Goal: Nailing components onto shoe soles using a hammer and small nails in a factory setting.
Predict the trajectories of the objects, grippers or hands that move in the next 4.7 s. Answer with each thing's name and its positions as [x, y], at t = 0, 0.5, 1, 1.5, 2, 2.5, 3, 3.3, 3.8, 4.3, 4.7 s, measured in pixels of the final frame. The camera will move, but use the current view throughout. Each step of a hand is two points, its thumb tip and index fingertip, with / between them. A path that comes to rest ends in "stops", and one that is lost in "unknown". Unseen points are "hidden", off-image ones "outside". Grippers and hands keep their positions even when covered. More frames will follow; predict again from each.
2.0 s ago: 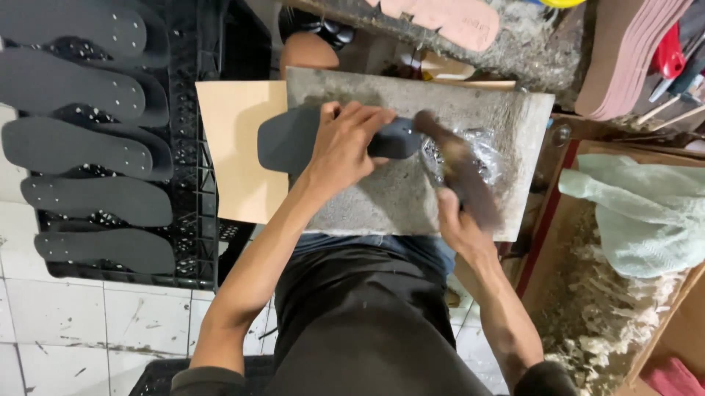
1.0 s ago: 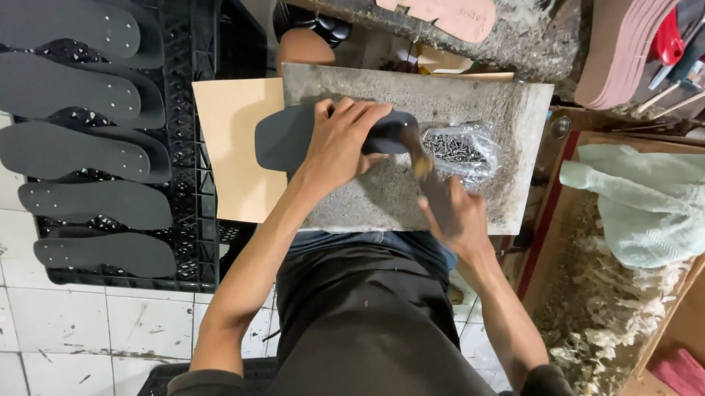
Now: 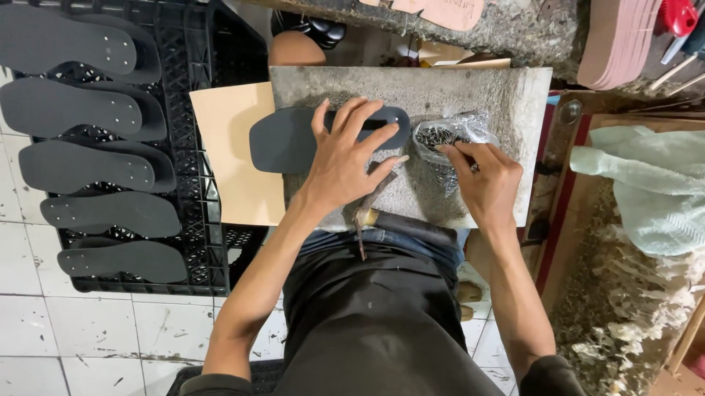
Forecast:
hammer with black handle: [383, 219] [383, 219] [383, 220] [442, 205] [451, 178] [463, 193] [510, 231] [441, 188] [451, 200] [422, 170] [374, 212]
left hand: [397, 156]/[396, 132] [411, 194]/[402, 172] [403, 136]/[399, 138] [400, 133]/[398, 137] [401, 140]/[395, 140] [397, 140]/[391, 145] [372, 154]/[374, 105] [369, 151]/[372, 106] [367, 153]/[371, 104] [367, 151]/[371, 109] [369, 143]/[389, 137]
right hand: [445, 149]/[456, 149] [419, 174]/[410, 179] [389, 232]/[395, 213] [434, 217]/[439, 207] [440, 201]/[445, 193] [433, 211]/[424, 222] [445, 211]/[435, 230] [417, 190]/[413, 203] [416, 189]/[416, 190] [409, 194]/[415, 185] [390, 214]/[400, 202]

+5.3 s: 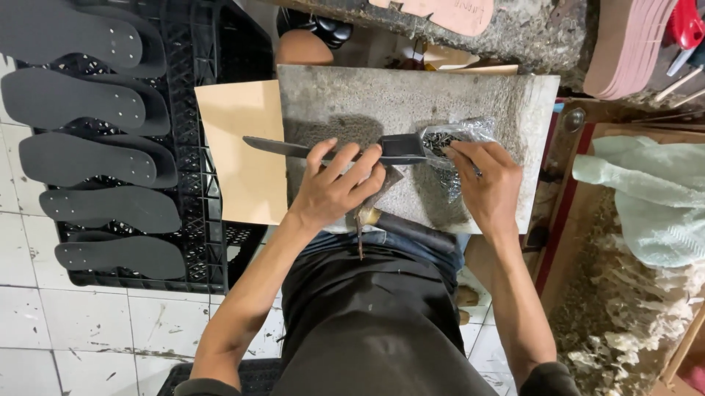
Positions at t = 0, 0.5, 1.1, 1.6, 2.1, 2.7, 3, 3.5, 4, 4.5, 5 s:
hammer with black handle: [383, 220] [383, 220] [383, 220] [381, 216] [440, 167] [430, 161] [457, 176] [491, 220] [424, 150] [405, 209] [386, 217]
black heeled shoe sole: [334, 152] [332, 130] [332, 130] [329, 132] [322, 133] [316, 136] [320, 139] [322, 135] [328, 139] [330, 136] [335, 131]
left hand: [365, 155]/[379, 167] [406, 183]/[404, 157] [387, 141]/[388, 142] [382, 119]/[384, 125] [376, 120]/[380, 127] [376, 123]/[378, 128] [373, 155]/[361, 113] [360, 157]/[359, 116] [361, 154]/[362, 116] [362, 151]/[373, 113] [368, 146]/[380, 125]
right hand: [449, 148]/[450, 145] [422, 172]/[430, 155] [408, 170]/[406, 167] [394, 236]/[402, 217] [426, 197]/[431, 175] [414, 191]/[423, 164] [442, 200]/[434, 190] [407, 193]/[413, 170] [421, 183]/[421, 154] [412, 227]/[428, 214] [435, 149]/[442, 141]

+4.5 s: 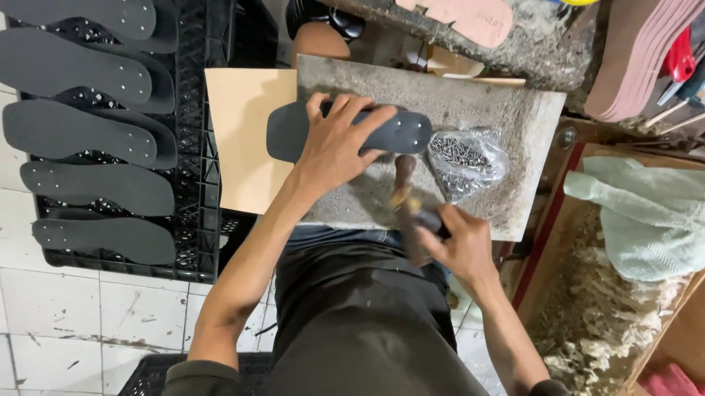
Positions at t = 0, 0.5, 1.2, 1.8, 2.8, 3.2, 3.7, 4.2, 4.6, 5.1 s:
hammer with black handle: [413, 209] [396, 215] [396, 215] [392, 212] [458, 190] [447, 183] [450, 177] [435, 173] [437, 160] [427, 165]
left hand: [374, 149]/[391, 112] [380, 144]/[396, 124] [429, 195]/[423, 182] [394, 131]/[401, 123] [403, 136]/[401, 140] [398, 133]/[398, 140] [395, 144]/[397, 138] [371, 153]/[380, 111] [370, 154]/[381, 115] [371, 147]/[380, 106]
right hand: [417, 227]/[432, 215] [446, 153]/[453, 145] [431, 190]/[425, 184] [399, 223]/[400, 205] [439, 210]/[440, 200] [432, 205]/[442, 184] [428, 203]/[435, 176] [421, 198]/[426, 173] [425, 192]/[431, 167] [416, 196]/[422, 176]

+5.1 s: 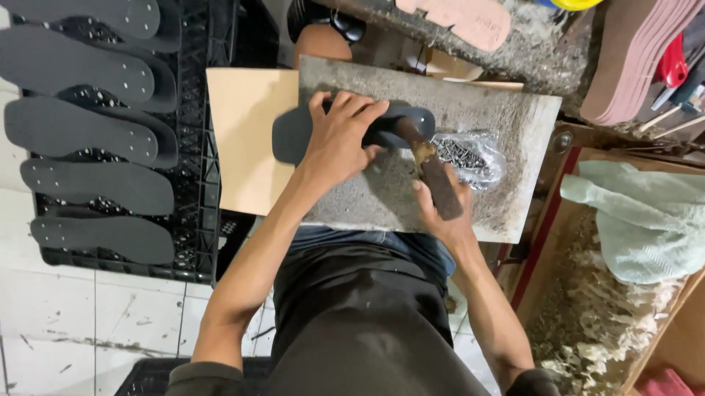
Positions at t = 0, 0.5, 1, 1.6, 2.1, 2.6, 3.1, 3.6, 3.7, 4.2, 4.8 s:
hammer with black handle: [430, 165] [381, 204] stops
black heeled shoe sole: [349, 131] [339, 135] [160, 130] [77, 189] [79, 185] [92, 184] stops
black heeled shoe sole: hidden hidden hidden hidden hidden hidden hidden outside outside [399, 180] [410, 215]
left hand: [375, 145]/[386, 105] [365, 159]/[384, 126] [170, 202]/[159, 187] [110, 205]/[111, 206] [107, 208]/[106, 210] [267, 151]/[277, 112] [377, 124]/[382, 104] [377, 110]/[381, 94] [359, 92]/[367, 75] [397, 133]/[387, 110] [411, 226]/[401, 166]
right hand: [418, 195]/[425, 175] [402, 203]/[420, 176] [231, 170]/[220, 145] [135, 204]/[125, 181] [134, 201]/[129, 178] [258, 128]/[257, 91] outside outside outside [407, 217]/[447, 166] [426, 224]/[455, 164]

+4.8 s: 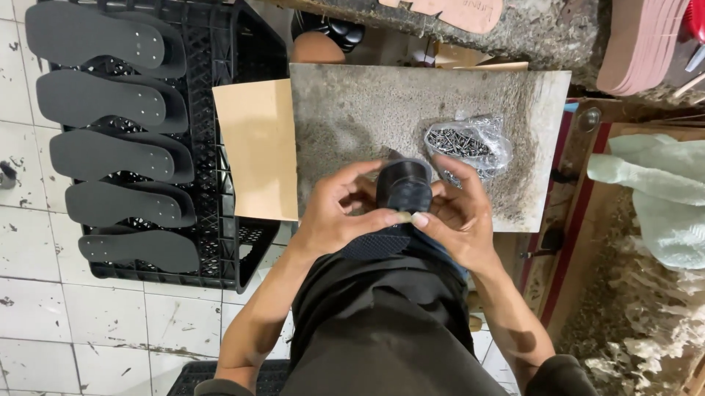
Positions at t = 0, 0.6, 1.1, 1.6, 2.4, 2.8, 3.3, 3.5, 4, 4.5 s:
hammer with black handle: [392, 155] [392, 155] [392, 155] [392, 155] [392, 155] [395, 201] [477, 154] [483, 154] [459, 134] [472, 137]
black heeled shoe sole: [394, 209] [390, 205] [339, 131] [344, 129] [348, 124] [347, 125] [345, 124] [343, 124] stops
left hand: [395, 220]/[384, 161] [389, 146]/[394, 134] [397, 149]/[396, 121] [411, 145]/[413, 129] [422, 156]/[420, 153] [419, 113]/[416, 116] [418, 109]/[418, 116] [416, 108]/[416, 115] [418, 107]/[416, 116] [412, 131]/[408, 111]
right hand: [415, 217]/[440, 154] [421, 157]/[433, 128] [453, 153]/[453, 138] [471, 143]/[467, 140] [432, 159]/[430, 151] [399, 222]/[405, 200] [458, 187]/[470, 156] [462, 183]/[463, 175] [451, 170]/[459, 143] [456, 167]/[447, 202]

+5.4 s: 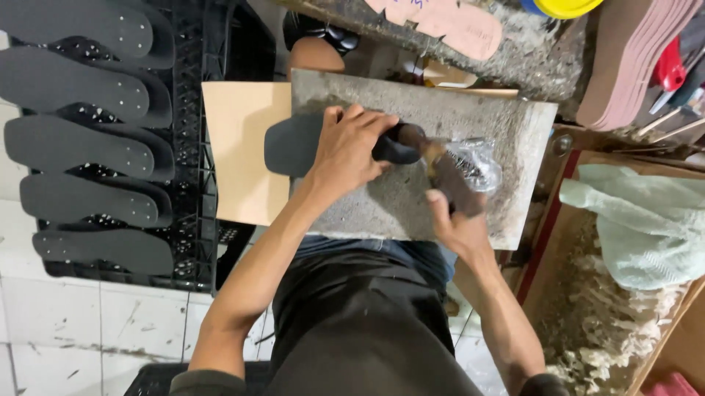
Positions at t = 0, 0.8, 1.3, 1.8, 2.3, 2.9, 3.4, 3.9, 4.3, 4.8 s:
hammer with black handle: [441, 168] [480, 204] [392, 219] [392, 223] [392, 223] [392, 223] [415, 226] [463, 197] [459, 196] [524, 259]
black heeled shoe sole: [338, 144] [339, 138] [337, 133] [333, 141] [342, 129] [342, 129] [341, 128] [336, 128] [334, 127] [332, 133]
left hand: [391, 162]/[396, 116] [386, 159]/[393, 119] [376, 149]/[388, 147] [378, 161]/[410, 128] [431, 184]/[433, 154] [403, 152]/[402, 151] [411, 138]/[412, 139] [404, 144]/[404, 147] [402, 144]/[403, 147] [384, 158]/[388, 110]
right hand: [446, 199]/[451, 164] [441, 207]/[432, 216] [405, 239]/[423, 224] [447, 164]/[449, 156] [459, 177]/[457, 181] [397, 218]/[409, 203] [415, 245]/[418, 224] [437, 221]/[455, 196] [431, 217]/[432, 204] [470, 259]/[472, 223]

